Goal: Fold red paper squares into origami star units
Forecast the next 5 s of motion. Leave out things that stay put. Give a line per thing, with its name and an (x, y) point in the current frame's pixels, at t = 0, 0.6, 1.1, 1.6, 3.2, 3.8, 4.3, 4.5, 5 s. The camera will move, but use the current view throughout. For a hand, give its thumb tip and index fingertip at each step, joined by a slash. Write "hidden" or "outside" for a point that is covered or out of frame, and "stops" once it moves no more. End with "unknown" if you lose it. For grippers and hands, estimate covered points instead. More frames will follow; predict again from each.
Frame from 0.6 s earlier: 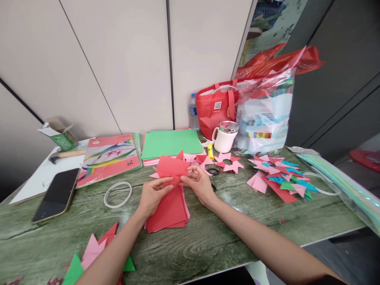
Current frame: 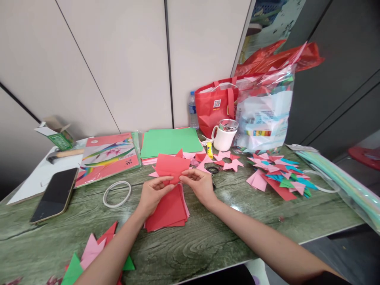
red origami paper square: (173, 168) (172, 168) (171, 169) (171, 169) (165, 166) (175, 171) (173, 174) (173, 173) (176, 174)
left hand: (175, 186)/(173, 179) (175, 185)/(174, 180) (175, 186)/(174, 180) (174, 187)/(173, 179) (167, 180)/(163, 165) (171, 180)/(167, 170) (171, 183)/(168, 187) (172, 183)/(170, 185) (175, 185)/(172, 187)
right hand: (180, 178)/(182, 174) (181, 178)/(182, 175) (179, 180)/(181, 174) (180, 181)/(181, 169) (173, 243)/(170, 238) (178, 184)/(178, 179) (177, 186)/(177, 181) (177, 186)/(177, 181) (175, 190)/(181, 182)

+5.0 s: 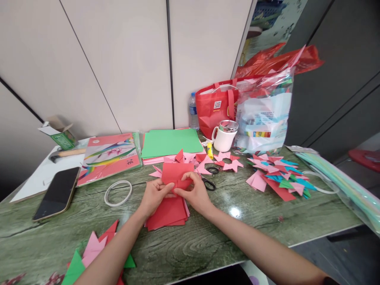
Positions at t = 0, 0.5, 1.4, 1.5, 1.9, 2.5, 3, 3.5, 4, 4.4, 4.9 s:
left hand: (176, 185)/(173, 187) (176, 184)/(173, 185) (167, 176)/(163, 161) (169, 178)/(167, 165) (168, 178)/(167, 166) (176, 187)/(173, 167) (176, 186)/(173, 168) (178, 188)/(176, 172) (177, 187)/(176, 174) (175, 185)/(174, 171) (175, 187)/(177, 177)
right hand: (176, 189)/(181, 182) (177, 191)/(176, 182) (185, 177)/(182, 172) (184, 180)/(178, 174) (179, 192)/(173, 186) (178, 184)/(185, 181) (178, 183)/(186, 182) (179, 182)/(186, 183) (177, 188)/(182, 183) (182, 183)/(183, 180) (190, 174)/(188, 170)

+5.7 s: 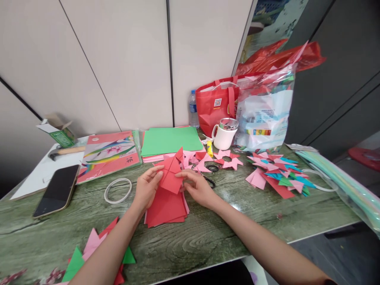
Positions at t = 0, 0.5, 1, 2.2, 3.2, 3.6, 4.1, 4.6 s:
left hand: (165, 174)/(165, 167) (169, 178)/(169, 168) (172, 182)/(172, 167) (177, 185)/(175, 169) (177, 185)/(176, 170) (176, 183)/(173, 168) (173, 182)/(170, 166) (176, 183)/(170, 162)
right hand: (183, 185)/(174, 178) (175, 197)/(176, 189) (179, 181)/(183, 181) (180, 180)/(182, 180) (179, 178)/(181, 178) (178, 182)/(178, 176) (183, 178)/(181, 174) (182, 180)/(181, 173)

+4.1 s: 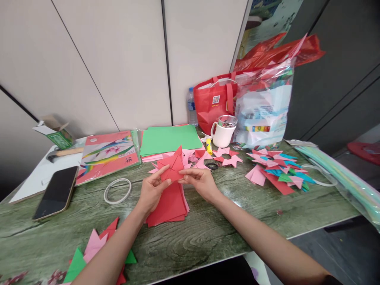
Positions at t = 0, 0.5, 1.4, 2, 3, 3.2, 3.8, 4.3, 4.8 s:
red origami paper square: (172, 168) (176, 171) (177, 173) (180, 177) (176, 172) (172, 170) stops
left hand: (172, 181)/(169, 165) (175, 182)/(169, 161) (171, 178)/(170, 173) (174, 178)/(173, 177) (174, 181)/(174, 174) (171, 181)/(172, 172) (173, 182)/(174, 179) (173, 179)/(171, 170) (173, 180)/(173, 179)
right hand: (183, 177)/(180, 173) (181, 179)/(180, 171) (181, 181)/(180, 167) (188, 178)/(187, 165) (186, 176)/(184, 173) (181, 180)/(182, 172) (179, 184)/(181, 177) (178, 181)/(181, 178) (177, 180)/(179, 180)

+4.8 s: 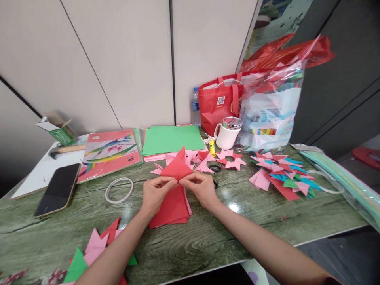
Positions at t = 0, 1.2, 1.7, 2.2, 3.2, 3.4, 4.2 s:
red origami paper square: (176, 169) (176, 171) (178, 176) (181, 164) (143, 134) (123, 112) (161, 154)
pink, red and green origami star wreath: (102, 256) (102, 256) (102, 256) (102, 256) (114, 263) (117, 263) outside
left hand: (176, 182)/(176, 181) (176, 181)/(174, 178) (178, 180)/(172, 170) (181, 174)/(180, 169) (144, 138)/(147, 143) (128, 121)/(133, 130) (160, 163)/(162, 170)
right hand: (181, 181)/(182, 182) (180, 180)/(189, 177) (179, 183)/(180, 178) (181, 173)/(182, 168) outside outside outside/(104, 276)

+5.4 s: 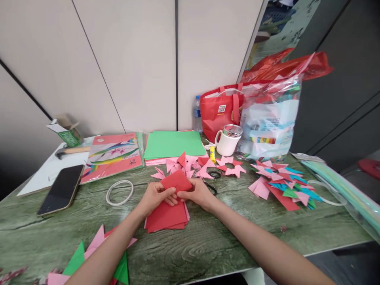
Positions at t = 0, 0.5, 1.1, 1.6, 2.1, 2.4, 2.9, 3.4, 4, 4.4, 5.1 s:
left hand: (177, 190)/(177, 196) (178, 190)/(174, 196) (174, 184)/(170, 187) (173, 185)/(169, 180) (169, 189)/(177, 188) (169, 188)/(173, 182) (172, 191)/(176, 188) (177, 190)/(175, 188) (179, 191)/(177, 191) (179, 192)/(179, 192) (176, 189)/(174, 191)
right hand: (177, 194)/(178, 190) (174, 193)/(177, 191) (180, 188)/(176, 180) (185, 183)/(186, 171) (183, 181)/(178, 169) (182, 184)/(181, 166) (175, 197)/(175, 174) (178, 190)/(179, 187) (179, 187)/(181, 189) (180, 187)/(186, 186) (177, 190)/(172, 182)

